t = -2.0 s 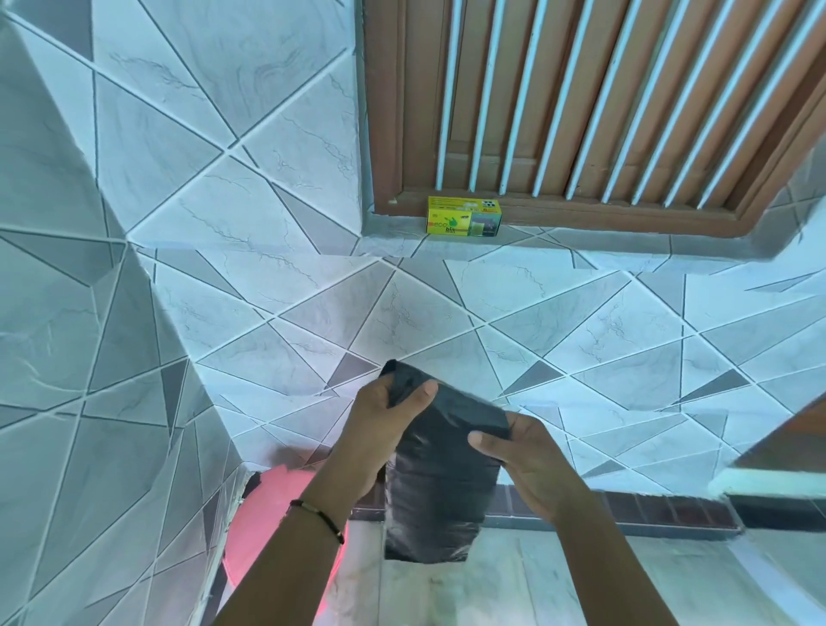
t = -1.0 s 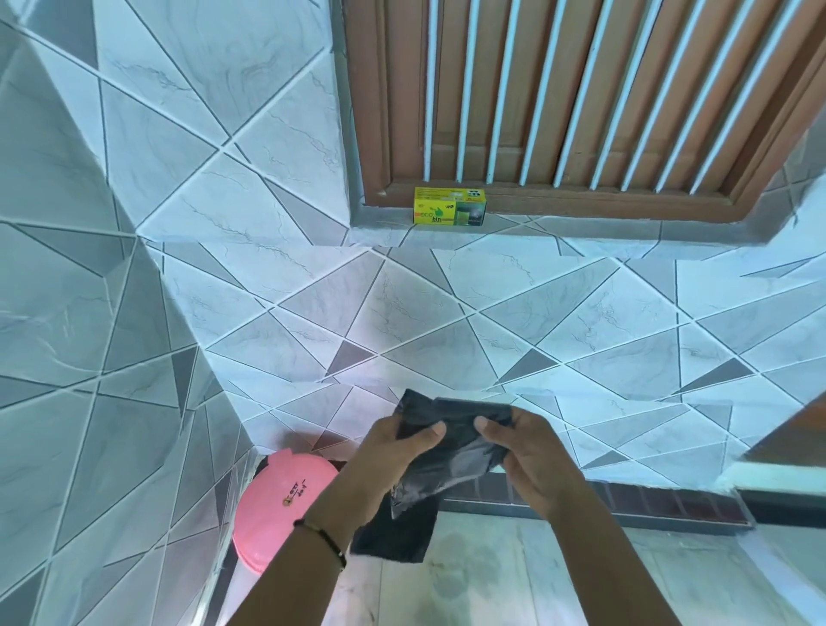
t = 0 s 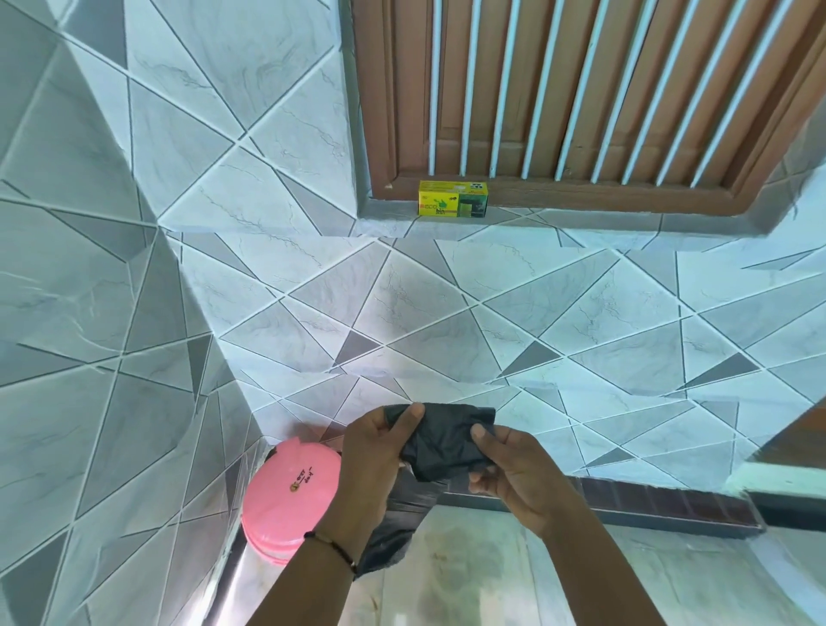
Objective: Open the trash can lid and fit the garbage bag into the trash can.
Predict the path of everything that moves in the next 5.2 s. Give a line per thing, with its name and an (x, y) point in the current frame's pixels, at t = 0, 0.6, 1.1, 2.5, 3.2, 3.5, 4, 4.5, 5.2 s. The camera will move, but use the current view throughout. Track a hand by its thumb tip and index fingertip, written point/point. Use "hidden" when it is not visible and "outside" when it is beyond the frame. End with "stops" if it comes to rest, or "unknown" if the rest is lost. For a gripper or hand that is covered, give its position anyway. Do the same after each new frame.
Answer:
black garbage bag: (429, 465) (478, 481) (459, 485) (484, 453) (458, 481) (477, 481) (465, 484) (469, 509) (477, 524)
left hand: (422, 405)/(427, 413) (473, 439)/(470, 435) (455, 415)/(451, 427) (477, 435)/(473, 444) (471, 433)/(470, 417) (483, 422)/(483, 429) (463, 421)/(479, 435) (482, 439)/(481, 442) (479, 428)/(472, 441)
right hand: (467, 429)/(462, 448) (470, 412)/(478, 451) (480, 428)/(471, 433) (488, 412)/(488, 418) (480, 431)/(475, 429) (493, 418)/(477, 425) (486, 428)/(473, 428) (480, 443)/(482, 449) (490, 433)/(495, 430)

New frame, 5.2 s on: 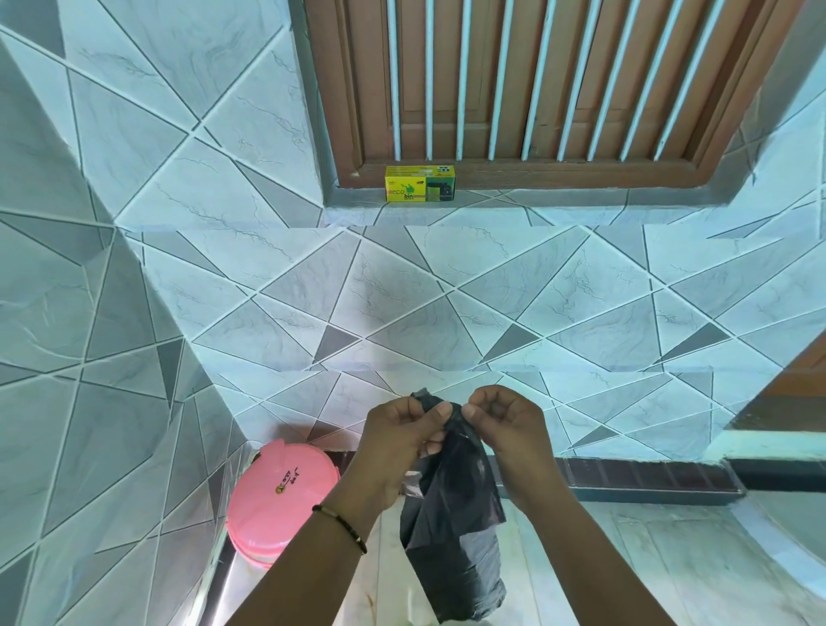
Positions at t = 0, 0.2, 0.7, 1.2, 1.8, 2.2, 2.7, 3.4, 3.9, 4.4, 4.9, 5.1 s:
black garbage bag: (452, 503) (449, 502) (462, 515) (462, 479) (453, 455) (428, 429) (428, 409) (400, 406) (405, 397) (382, 445) (408, 468) (392, 460)
left hand: (450, 407)/(444, 420) (447, 412)/(455, 409) (456, 424)/(444, 413) (445, 415)/(423, 419) (416, 397)/(437, 398) (405, 433)/(410, 420) (396, 383)/(391, 368) (302, 413)/(294, 389) (366, 376)/(374, 379) (310, 342)/(314, 342) (397, 436)/(397, 423) (348, 390)/(346, 390)
right hand: (462, 411)/(466, 407) (465, 410)/(464, 403) (463, 438)/(463, 425) (490, 421)/(507, 416) (445, 402)/(453, 416) (473, 404)/(473, 395) (459, 382)/(455, 374) (499, 377)/(494, 370) (463, 352)/(438, 349) (440, 411)/(422, 412) (459, 368)/(432, 358) (428, 416)/(398, 420)

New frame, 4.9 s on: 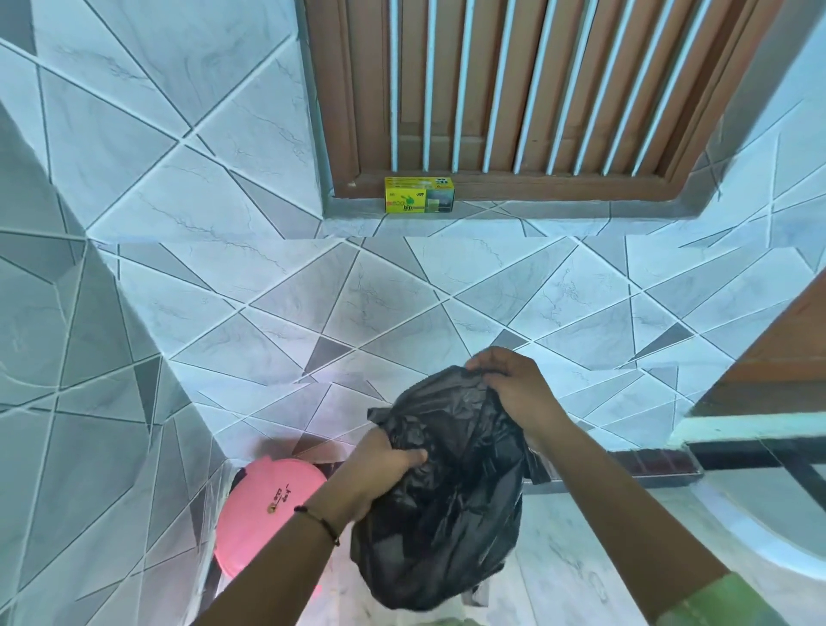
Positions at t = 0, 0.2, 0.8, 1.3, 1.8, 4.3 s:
black garbage bag: (445, 484) (426, 476) (420, 419) (408, 391) (425, 416) (392, 462)
left hand: (431, 452)/(425, 438) (373, 408)/(368, 408) (388, 429)/(355, 460) (315, 412)/(300, 380) (300, 432)/(312, 421) (275, 431)/(275, 416)
right hand: (487, 382)/(464, 374) (461, 431)/(432, 436) (479, 378)/(468, 367) (517, 399)/(479, 371) (564, 399)/(551, 397) (505, 403)/(507, 403)

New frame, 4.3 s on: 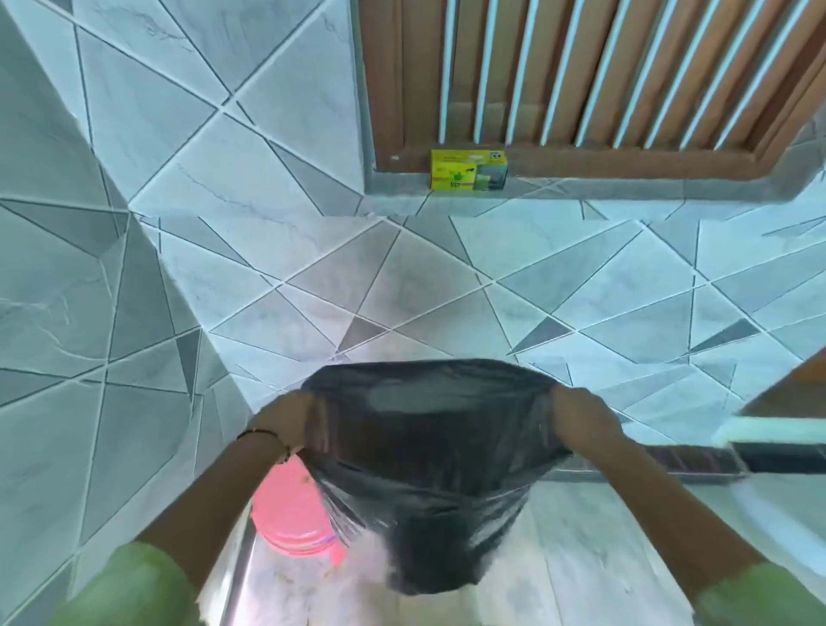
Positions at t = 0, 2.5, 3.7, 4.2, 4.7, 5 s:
black garbage bag: (432, 458) (337, 471) (279, 420) (273, 443) (266, 456) (264, 454)
left hand: (314, 418)/(313, 401) (183, 424)/(197, 359) (120, 460)/(122, 390) (127, 490)/(126, 419) (138, 499)/(138, 441) (137, 519)/(143, 466)
right hand: (557, 406)/(557, 405) (500, 397)/(485, 371) unknown

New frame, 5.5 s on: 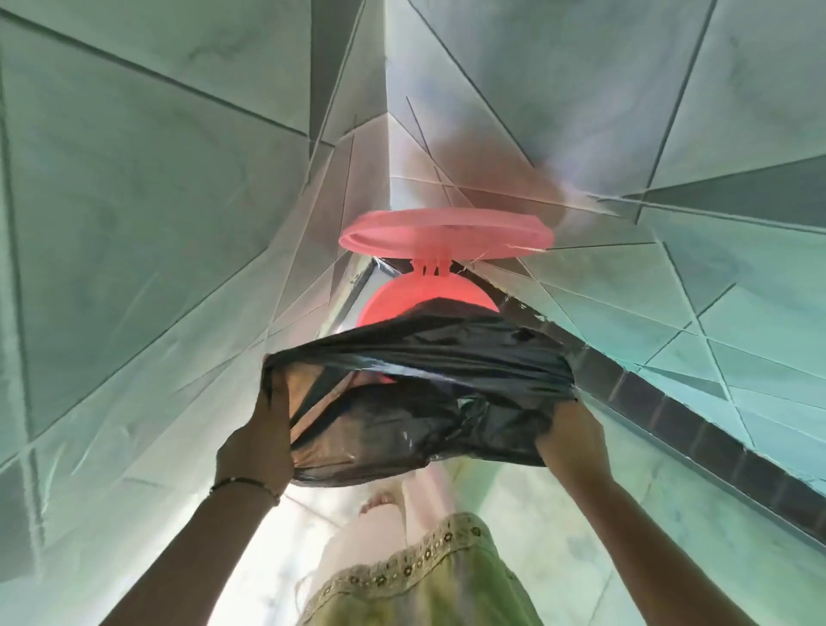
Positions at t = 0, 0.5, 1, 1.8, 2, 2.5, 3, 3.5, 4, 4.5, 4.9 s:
black garbage bag: (419, 394) (436, 370) (424, 366) (424, 360) (423, 361) (426, 365) (430, 347) stops
left hand: (272, 439)/(272, 365) (296, 406)/(294, 341) (319, 411)/(309, 349) (357, 381)/(342, 356) (367, 398)/(356, 372) (327, 410)/(318, 393) (348, 311)/(338, 314) (383, 270)/(375, 292) (344, 309)/(342, 336) (357, 313)/(364, 319) (362, 274)/(367, 289)
right hand: (559, 427)/(549, 402) (564, 372)/(558, 349) (533, 372)/(513, 357) (512, 387)/(501, 350) (504, 408)/(496, 373) (514, 396)/(512, 382) (505, 326)/(502, 320) (505, 306)/(496, 289) (497, 421)/(506, 399) (516, 354)/(509, 352) (501, 310)/(498, 310)

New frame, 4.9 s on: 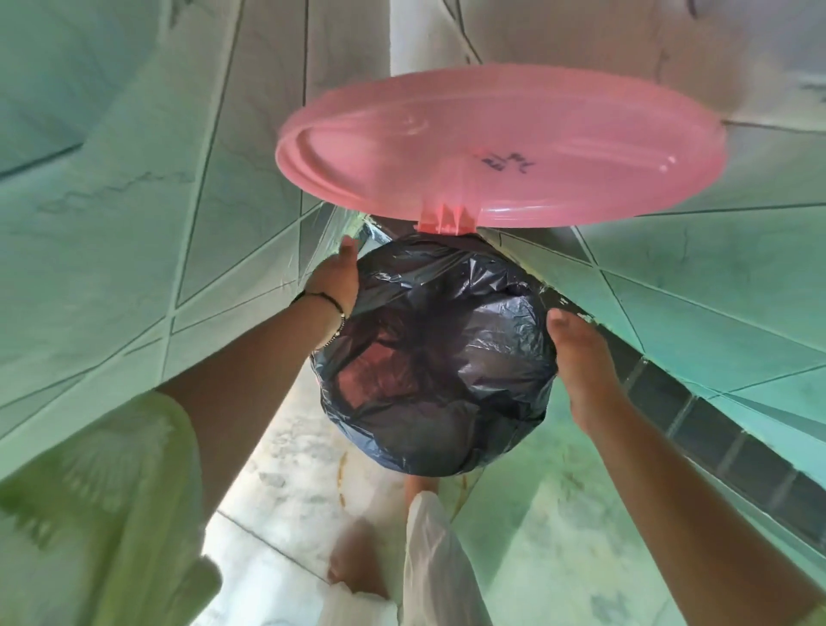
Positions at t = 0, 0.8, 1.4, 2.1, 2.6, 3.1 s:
black garbage bag: (436, 351) (421, 449) (429, 354) stops
pink trash can lid: (501, 147) (462, 323) (507, 145) (506, 153) (506, 153) (484, 213)
left hand: (337, 241)/(348, 265) (269, 271)/(307, 271) (279, 159)/(301, 141) (293, 380)/(341, 408) (274, 370)/(315, 394) (205, 206)/(276, 184)
right hand: (552, 311)/(542, 308) (699, 309)/(615, 298) (464, 257)/(478, 238) (592, 361)/(565, 363) (584, 380)/(557, 381) (753, 234)/(651, 207)

